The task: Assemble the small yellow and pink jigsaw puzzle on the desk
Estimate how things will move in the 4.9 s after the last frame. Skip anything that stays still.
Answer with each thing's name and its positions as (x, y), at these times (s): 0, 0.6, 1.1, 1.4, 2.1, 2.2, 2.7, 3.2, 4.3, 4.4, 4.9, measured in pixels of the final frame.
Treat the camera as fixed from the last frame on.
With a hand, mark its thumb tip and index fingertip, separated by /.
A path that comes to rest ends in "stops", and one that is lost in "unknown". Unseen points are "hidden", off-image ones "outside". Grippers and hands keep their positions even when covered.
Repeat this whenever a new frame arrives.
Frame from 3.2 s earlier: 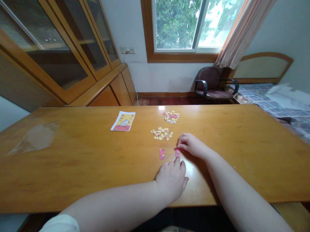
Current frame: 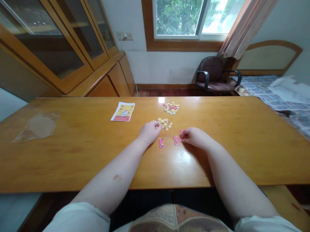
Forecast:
pink puzzle piece: hidden hidden hidden (161, 125) (171, 135) (171, 135) (169, 138) (166, 145) stops
left hand: (162, 126)/(159, 131) (161, 127)/(158, 133) (161, 125)/(157, 131) (162, 127)/(160, 132) (171, 135)/(169, 137) (170, 134)/(169, 137) (166, 133)/(165, 133) (161, 144)/(155, 140) stops
right hand: (182, 141)/(183, 141) (183, 142)/(183, 143) (184, 143)/(181, 143) (184, 143)/(183, 143) (171, 136)/(174, 136) (172, 137)/(172, 136) (171, 140)/(169, 141) (167, 148)/(166, 149) stops

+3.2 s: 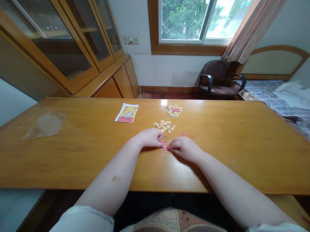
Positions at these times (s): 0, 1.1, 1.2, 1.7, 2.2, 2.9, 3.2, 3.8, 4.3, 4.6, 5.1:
pink puzzle piece: hidden hidden hidden hidden hidden hidden (186, 140) (186, 139) (184, 142) (173, 147) (171, 148)
right hand: (169, 150)/(168, 151) (170, 149)/(168, 151) (170, 150)/(168, 151) (170, 150)/(168, 149) (186, 137)/(184, 139) (187, 141)/(185, 141) (188, 140)/(183, 140) (186, 141)/(184, 141) (187, 143)/(187, 144) (177, 146)/(175, 147) (174, 148)/(171, 148)

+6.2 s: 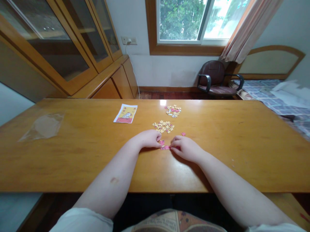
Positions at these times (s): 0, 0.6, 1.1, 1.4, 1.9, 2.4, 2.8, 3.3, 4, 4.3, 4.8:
pink puzzle piece: (183, 134) (183, 134) (184, 137) (184, 137) (182, 140) (172, 142) (174, 140) (184, 134) (182, 135) (179, 137) (173, 147)
right hand: (172, 148)/(169, 150) (182, 135)/(183, 135) (185, 139)/(184, 139) (187, 139)/(186, 140) (181, 142)/(182, 142) (175, 143)/(172, 141) (177, 140)/(175, 141) (185, 135)/(184, 135) (185, 137)/(182, 136) (182, 138)/(180, 138) (175, 146)/(172, 146)

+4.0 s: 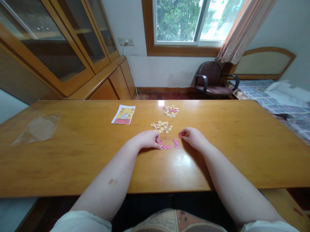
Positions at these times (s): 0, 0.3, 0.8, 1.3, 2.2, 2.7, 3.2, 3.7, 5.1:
pink puzzle piece: (180, 135) (177, 137) (171, 146) stops
left hand: (161, 150)/(156, 143) (161, 149)/(156, 143) (161, 150)/(156, 143) (160, 150)/(156, 143) (161, 150)/(156, 143) (160, 150)/(156, 143) (161, 150)/(156, 143) (161, 150)/(156, 143) (160, 134)/(160, 131)
right hand: (183, 137)/(180, 136) (180, 137)/(178, 138) (173, 146)/(170, 146) (175, 146)/(173, 145) (174, 148)/(172, 147) (177, 146)/(176, 145) (175, 148)/(174, 147) (173, 147)/(172, 147) (174, 144)/(176, 143)

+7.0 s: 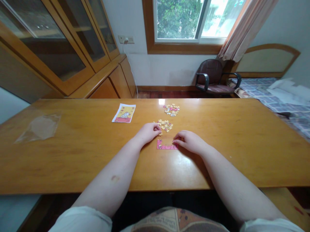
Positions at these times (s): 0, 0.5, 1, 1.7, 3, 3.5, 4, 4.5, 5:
left hand: (161, 133)/(160, 132) (160, 137)/(160, 137) (160, 137)/(160, 136) (152, 122)/(151, 124) (153, 121)/(159, 118) (151, 119)/(155, 116) (147, 120)/(148, 119) (149, 121)/(151, 120) (166, 126)/(166, 125)
right hand: (174, 142)/(175, 142) (174, 142)/(175, 142) (174, 142)/(175, 142) (177, 148)/(175, 140) (167, 126)/(167, 120) (170, 123)/(169, 118) (171, 121)/(170, 119) (170, 123)/(170, 124) (167, 128)/(167, 127)

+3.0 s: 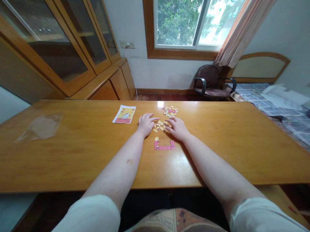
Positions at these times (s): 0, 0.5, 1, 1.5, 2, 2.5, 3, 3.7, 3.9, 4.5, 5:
yellow puzzle piece: hidden hidden hidden (169, 124) (166, 126) (171, 136) (171, 140) stops
left hand: (153, 123)/(159, 120) (151, 120)/(154, 118) (146, 121)/(148, 121) (149, 122)/(150, 122) (165, 126)/(165, 126) (181, 168)/(180, 155) (183, 169)/(176, 153) (179, 163)/(175, 149) (179, 162)/(175, 150) (175, 154)/(173, 151) (155, 135)/(155, 133)
right hand: (166, 127)/(166, 121) (169, 124)/(168, 120) (170, 123)/(169, 121) (169, 125)/(168, 125) (166, 128)/(166, 128) (170, 136)/(170, 135) (172, 139)/(170, 138) (171, 140)/(172, 139) (171, 139)/(171, 136) (170, 126)/(171, 128) (170, 127)/(170, 127)

